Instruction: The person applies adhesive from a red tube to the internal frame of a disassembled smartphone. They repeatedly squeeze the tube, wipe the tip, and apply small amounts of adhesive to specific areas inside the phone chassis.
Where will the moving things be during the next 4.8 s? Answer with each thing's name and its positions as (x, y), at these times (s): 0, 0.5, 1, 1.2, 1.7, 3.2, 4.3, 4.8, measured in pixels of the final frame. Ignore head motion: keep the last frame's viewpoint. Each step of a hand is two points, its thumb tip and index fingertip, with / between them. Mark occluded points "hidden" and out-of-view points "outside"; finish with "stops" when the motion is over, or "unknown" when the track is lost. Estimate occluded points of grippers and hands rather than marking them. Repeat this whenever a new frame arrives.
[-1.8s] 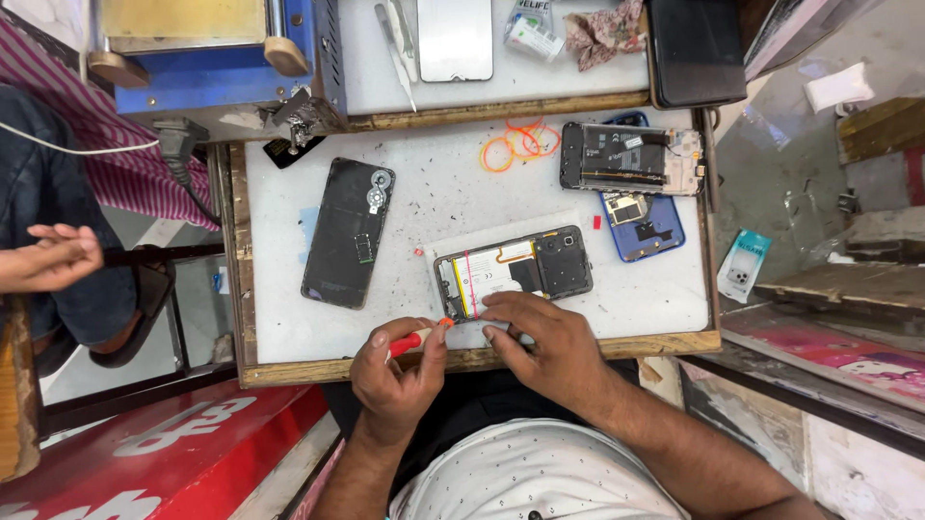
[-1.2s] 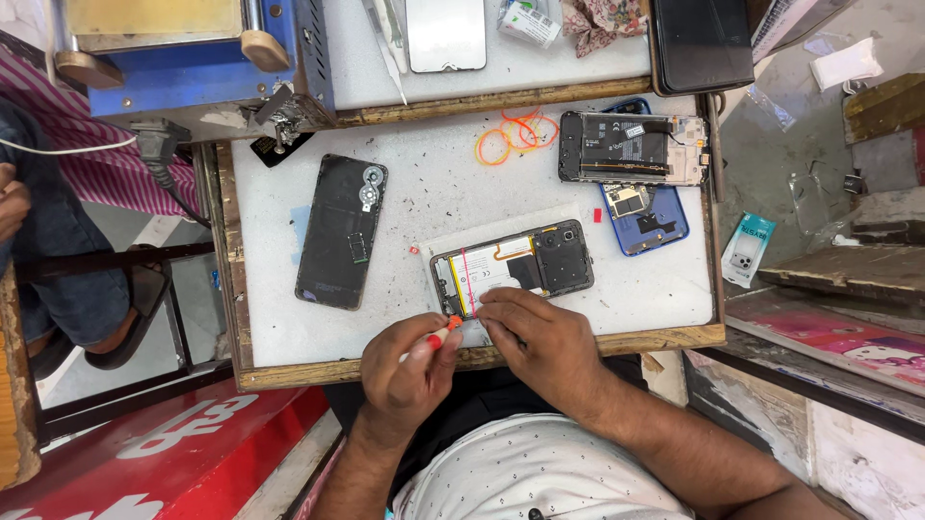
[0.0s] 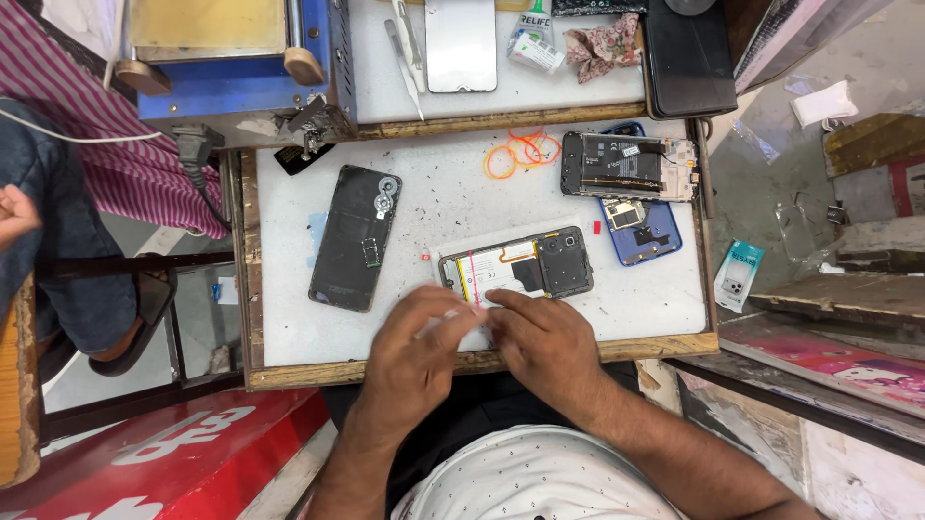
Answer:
red precision screwdriver with orange tip: (476, 312) (473, 322) (470, 331) (472, 334) (466, 314) (462, 345) (512, 233) (524, 236)
left hand: (469, 331)/(483, 307) (468, 339)/(486, 312) (474, 343)/(488, 329) (481, 345)/(491, 332) (460, 333)/(473, 316) (472, 351)/(435, 324) (523, 241)/(506, 201) (533, 243)/(525, 209)
right hand: (501, 331)/(493, 314) (496, 330)/(492, 311) (493, 335)/(487, 310) (493, 329)/(488, 305) (467, 228)/(462, 217) (507, 343)/(513, 331) (564, 307)/(581, 269) (557, 308)/(569, 277)

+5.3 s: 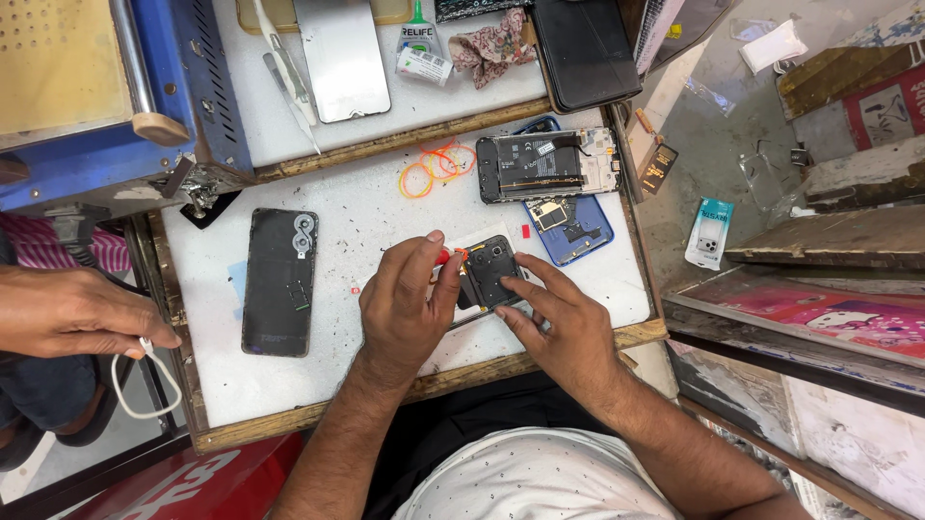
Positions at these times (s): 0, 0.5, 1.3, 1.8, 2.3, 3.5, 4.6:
red precision screwdriver with orange tip: (445, 257) (444, 254) hidden hidden hidden (283, 298) (308, 358)
left hand: (459, 258)/(436, 236) (462, 269)/(461, 243) (470, 273)/(492, 234) (461, 264)/(481, 226) (463, 266)/(478, 227) (313, 300)/(240, 276) (334, 359)/(253, 346)
right hand: (499, 315)/(506, 280) (497, 316)/(506, 279) (494, 317)/(501, 282) (492, 317)/(495, 284) (484, 328)/(479, 288) (469, 298)/(463, 280) (453, 298)/(447, 289)

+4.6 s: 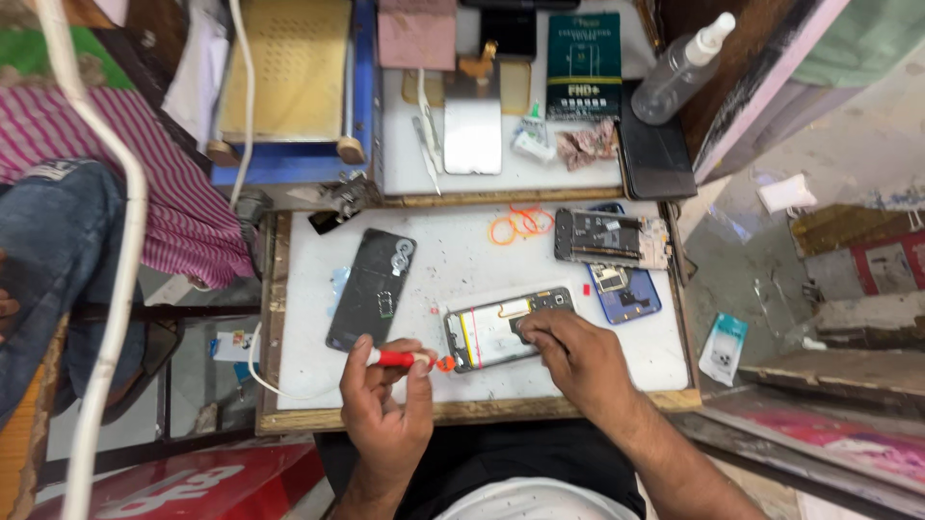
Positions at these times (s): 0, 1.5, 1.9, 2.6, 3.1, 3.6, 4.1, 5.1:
red precision screwdriver with orange tip: (405, 358) (532, 324) (562, 325) (467, 329) (478, 357) (485, 365) (464, 352) (389, 328)
left hand: (421, 366)/(367, 336) (542, 327)/(528, 301) (560, 338)/(565, 314) (483, 330)/(428, 292) (497, 358)/(447, 331) (508, 361)/(473, 347) (487, 354)/(442, 331) (406, 327)/(348, 310)
right hand: (528, 334)/(524, 325) (604, 347)/(603, 324) (620, 375)/(607, 365) (551, 377)/(556, 353) (524, 365)/(526, 352) (517, 368)/(516, 349) (541, 350)/(535, 359) (477, 285)/(468, 273)

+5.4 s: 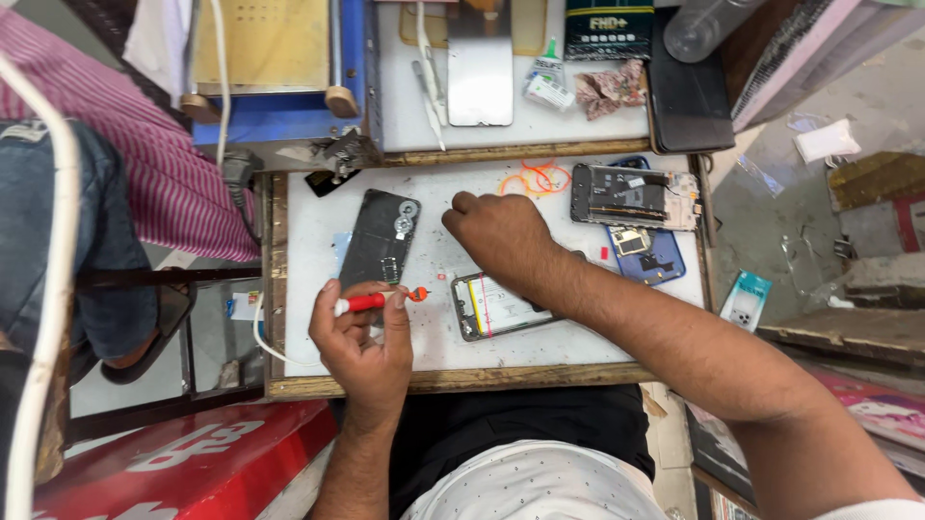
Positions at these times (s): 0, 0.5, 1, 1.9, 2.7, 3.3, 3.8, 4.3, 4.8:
red precision screwdriver with orange tip: (377, 300) (392, 307) (478, 341) (539, 300) (573, 296) hidden hidden hidden hidden
left hand: (398, 297)/(336, 280) (415, 306)/(350, 286) (494, 347)/(442, 315) (554, 302)/(528, 282) (571, 302)/(572, 284) (562, 307)/(597, 278) (564, 307)/(599, 275) (568, 310)/(606, 279) (558, 309)/(598, 278)
right hand: (467, 233)/(461, 225) (517, 281)/(522, 273) (529, 344)/(533, 332) (606, 312)/(613, 285) (606, 317)/(603, 300) (582, 332)/(577, 310) (574, 333)/(575, 311) (566, 337)/(579, 299) (570, 334)/(585, 302)

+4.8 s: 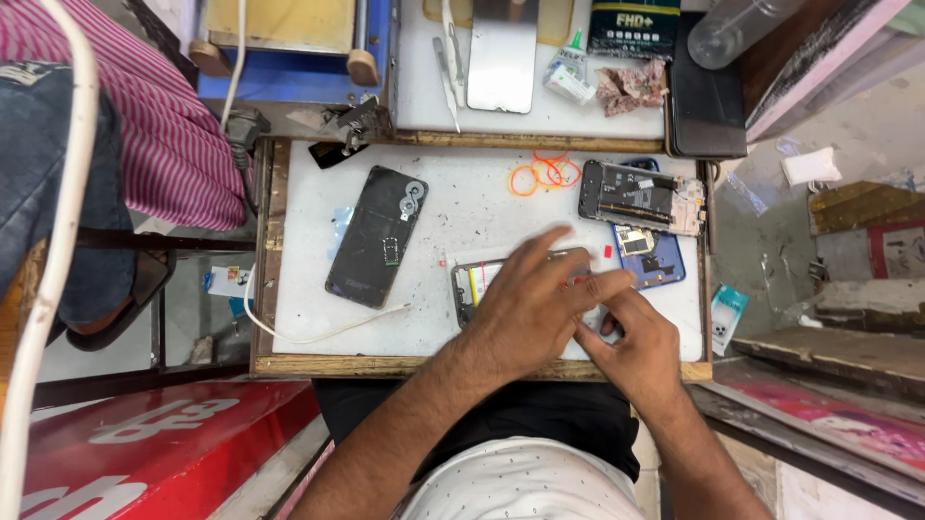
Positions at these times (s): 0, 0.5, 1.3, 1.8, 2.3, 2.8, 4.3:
red precision screwdriver with orange tip: hidden (427, 236) (457, 280) (505, 296) (548, 322) (579, 319) (575, 331)
left hand: (574, 299)/(622, 270) (452, 242)/(428, 207) (475, 290)/(426, 239) (518, 308)/(486, 254) (557, 331)/(573, 310) (575, 345)/(615, 326) (572, 351)/(613, 337)

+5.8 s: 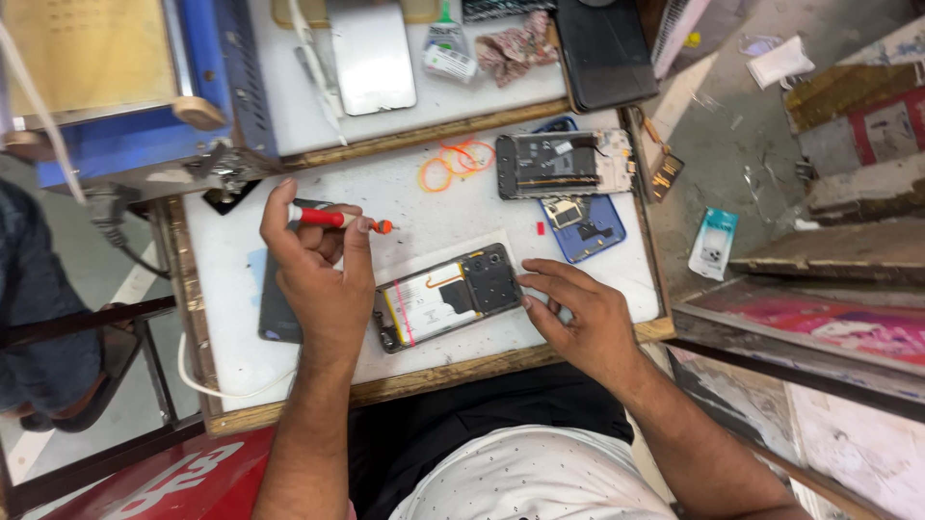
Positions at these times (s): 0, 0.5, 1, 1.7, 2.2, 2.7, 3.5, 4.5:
red precision screwdriver with orange tip: (338, 220) (440, 224) (445, 224) (447, 227) (449, 234) (455, 255) (462, 252) (443, 230)
left hand: (359, 221)/(295, 185) (456, 232)/(410, 185) (460, 234)/(417, 186) (460, 236)/(419, 189) (464, 241)/(418, 194) (474, 267)/(429, 224) (483, 255)/(448, 231) (459, 238)/(417, 193)
right hand: (528, 302)/(522, 278) (531, 299)/(529, 272) (533, 297)/(528, 271) (522, 274)/(518, 242) (516, 265)/(516, 251) (509, 276)/(515, 264) (510, 272)/(520, 224) (517, 269)/(514, 237)

